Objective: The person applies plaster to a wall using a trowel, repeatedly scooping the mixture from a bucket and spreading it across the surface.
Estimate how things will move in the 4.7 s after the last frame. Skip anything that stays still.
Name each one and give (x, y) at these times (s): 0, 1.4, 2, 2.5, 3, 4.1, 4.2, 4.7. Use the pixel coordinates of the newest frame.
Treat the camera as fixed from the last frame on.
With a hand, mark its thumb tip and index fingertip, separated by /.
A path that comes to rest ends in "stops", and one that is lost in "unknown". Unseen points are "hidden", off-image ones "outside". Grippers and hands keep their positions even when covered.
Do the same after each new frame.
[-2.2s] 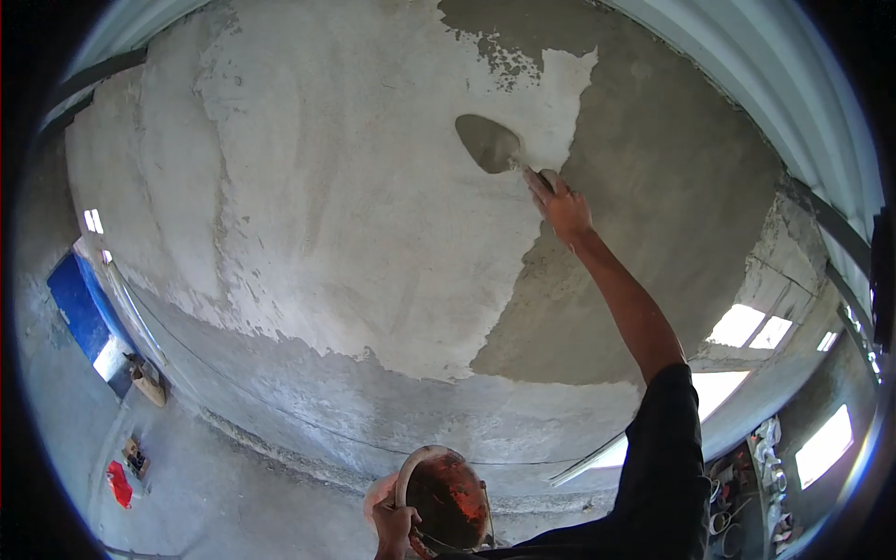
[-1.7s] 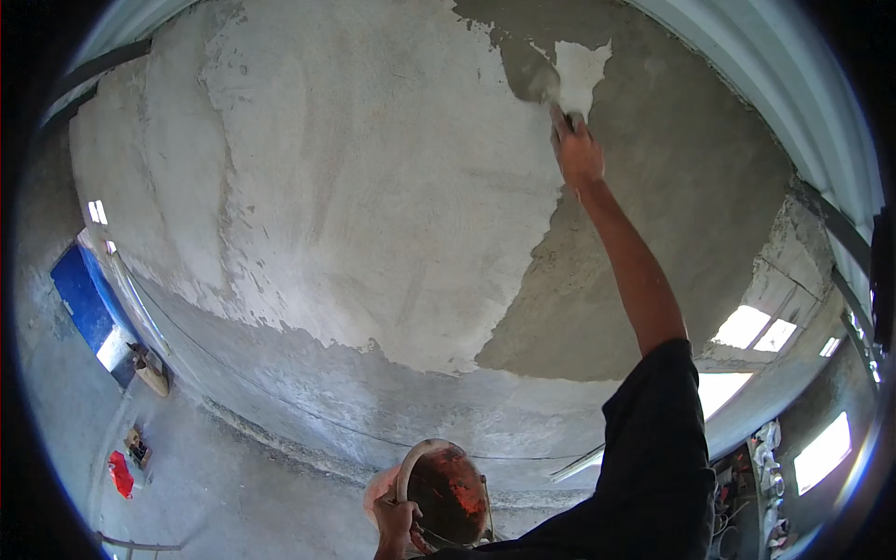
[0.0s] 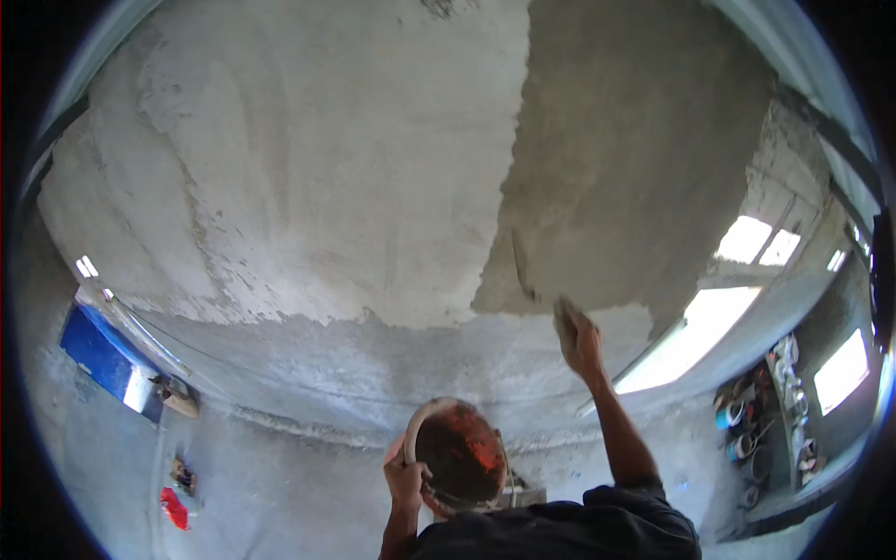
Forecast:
pointed metal trowel: (525, 273) (493, 464) (470, 464) (505, 432) (516, 178) (489, 74) (512, 35) (446, 44)
orange plaster bucket: (454, 456) (512, 441) (515, 443) (485, 427) (462, 446) (460, 455) stops
left hand: (422, 463)/(418, 440) (472, 450)/(480, 413) (475, 449)/(483, 413) (436, 433)/(440, 421) (430, 456)/(425, 429) (427, 464)/(423, 438) stops
right hand: (561, 317)/(565, 297) (523, 487)/(523, 480) (506, 484)/(502, 470) (534, 471)/(533, 451) (539, 249)/(536, 232) (519, 134)/(521, 102) (529, 102)/(534, 71) (492, 95)/(484, 65)

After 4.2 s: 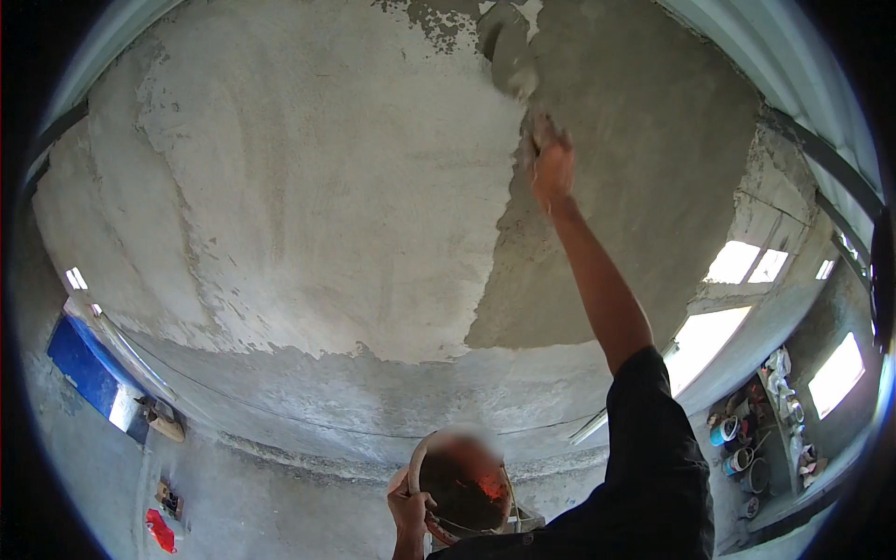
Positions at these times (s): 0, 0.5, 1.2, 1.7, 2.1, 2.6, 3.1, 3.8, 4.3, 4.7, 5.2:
pointed metal trowel: (515, 70) (452, 78) (467, 104) (507, 58) (498, 58) (531, 38) (499, 36) (515, 51) (511, 62) (481, 148) (441, 113)
right hand: (530, 139)/(536, 108) (495, 131)/(488, 101) (506, 157)/(499, 127) (526, 124)/(526, 91) (529, 132)/(525, 97) (558, 101)/(553, 69) (522, 101)/(522, 71) (533, 120)/(541, 91) (528, 131)/(538, 106) (511, 202)/(512, 174) (478, 166)/(476, 135)

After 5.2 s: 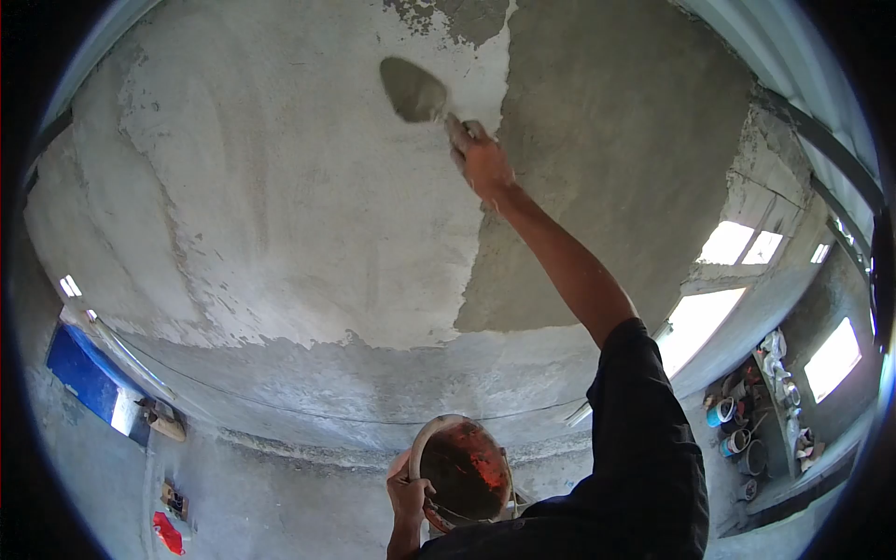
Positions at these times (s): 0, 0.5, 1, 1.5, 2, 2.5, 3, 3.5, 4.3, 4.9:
pointed metal trowel: (419, 95) (479, 48) (470, 76) (527, 32) (516, 40) (487, 69) (460, 224) (532, 457) (475, 476) (493, 475)
orange plaster bucket: (458, 473) (456, 473) (455, 474) (454, 473) (456, 473) (456, 473) (452, 475) (456, 464) (489, 459) (499, 462)
left hand: (426, 483)/(423, 459) (425, 485)/(420, 457) (423, 484)/(420, 459) (425, 483)/(421, 457) (426, 483)/(423, 458) (427, 482)/(423, 456) (423, 487)/(416, 459) (422, 471)/(425, 454) (447, 466)/(454, 434) (449, 469)/(456, 440)
right hand: (458, 148)/(455, 116) (487, 113)/(496, 83) (497, 140)/(499, 111) (563, 90)/(558, 64) (541, 104)/(545, 79) (519, 135)/(520, 109) (509, 270)/(502, 245) (563, 485)/(569, 473) (518, 482)/(521, 479) (525, 485)/(532, 477)

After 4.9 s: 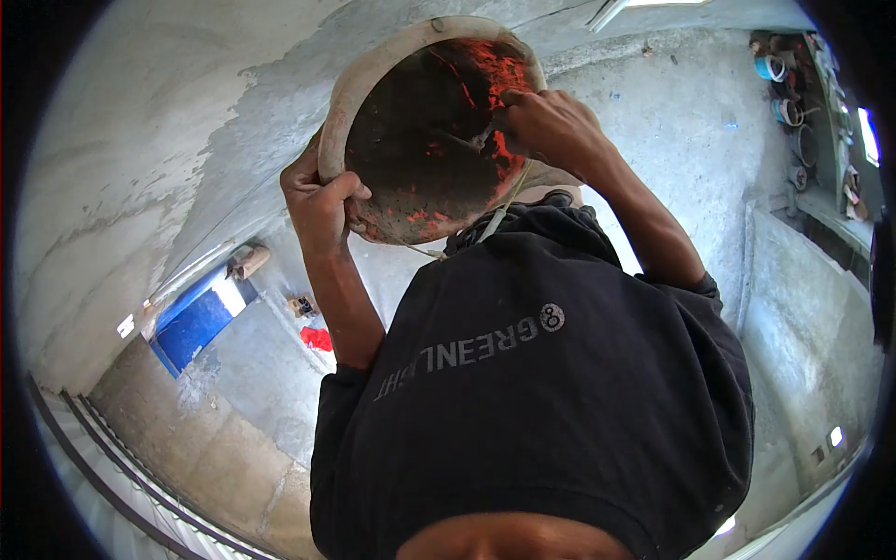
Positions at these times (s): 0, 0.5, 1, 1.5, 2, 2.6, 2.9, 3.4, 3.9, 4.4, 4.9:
pointed metal trowel: (455, 140) (408, 166) (394, 171) (411, 46) hidden hidden hidden hidden hidden hidden hidden
orange plaster bucket: (431, 132) (430, 133) (417, 134) (409, 126) (400, 145) (398, 149) (402, 146) (402, 143) (403, 141) (411, 143) (403, 145)
left hand: (352, 186)/(349, 133) (346, 193)/(346, 156) (336, 195)/(335, 174) (349, 164)/(343, 146) (376, 180)/(351, 151) (373, 182)/(349, 152) (375, 179)/(353, 150) stops
right hand: (508, 142)/(517, 127) (474, 163)/(485, 147) (464, 190)/(451, 166) (497, 103)/(485, 78) unknown

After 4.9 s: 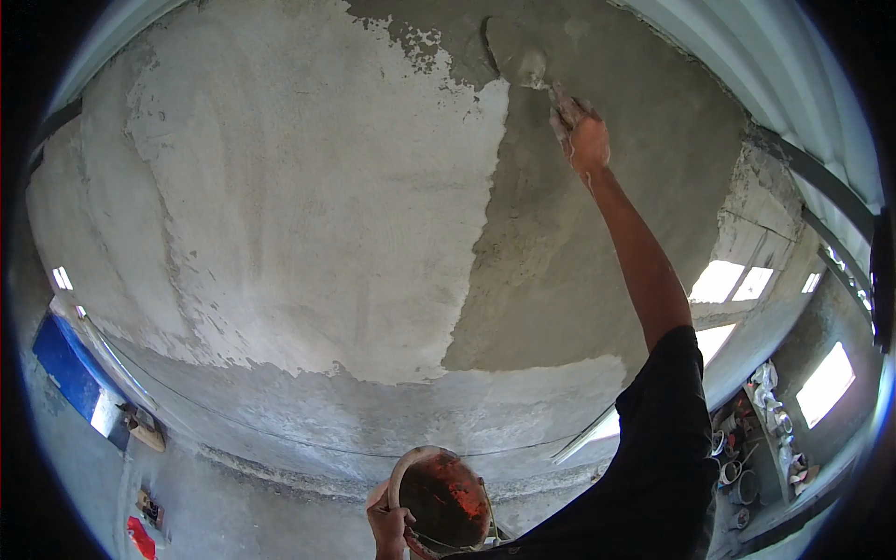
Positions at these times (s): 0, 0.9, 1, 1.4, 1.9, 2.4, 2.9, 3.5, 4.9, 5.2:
pointed metal trowel: (519, 57) (537, 67) (525, 65) (515, 106) (501, 128) (496, 78) (500, 156) (447, 121) (481, 128) (492, 88)
right hand: (556, 115)/(555, 86) (561, 130)/(567, 103) (554, 129)/(557, 102) (556, 162)/(555, 134) (547, 178)/(539, 152) (524, 139)/(525, 112) (525, 216)/(526, 191) (483, 182)/(483, 155) (502, 189)/(508, 162) (514, 160)/(517, 134)

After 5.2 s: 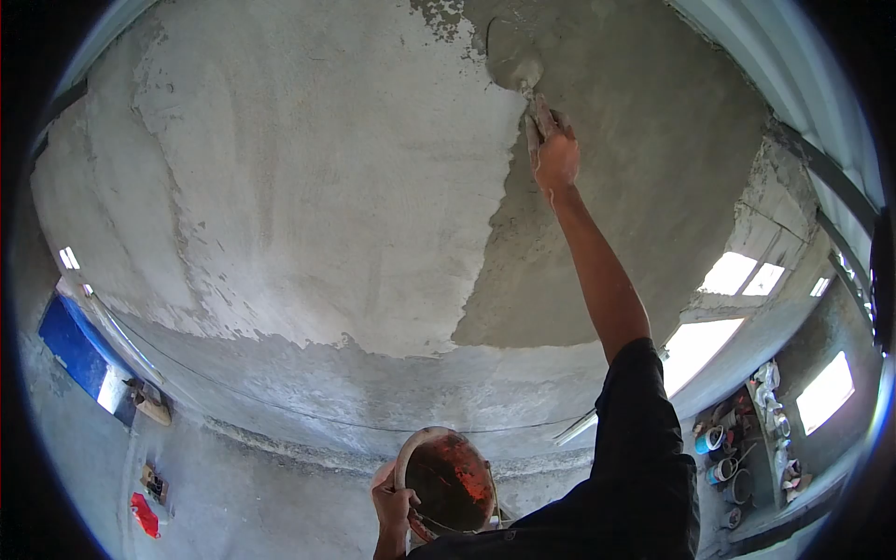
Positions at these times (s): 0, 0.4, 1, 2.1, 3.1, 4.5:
pointed metal trowel: (515, 60) (525, 153) (473, 161) (520, 475) (497, 492) (452, 491)
orange plaster bucket: (442, 483) (441, 484) (442, 485) (450, 476) (488, 473) (500, 476)
left hand: (411, 495)/(410, 471) (411, 495)/(411, 470) (411, 494)/(407, 468) (420, 475)/(418, 448) (447, 477)/(454, 449) (455, 479)/(465, 459)
right hand: (536, 133)/(540, 108) (540, 210)/(545, 184) (497, 213)/(500, 187) (540, 510)/(539, 500) (540, 509)/(538, 496) (500, 496)/(500, 494)

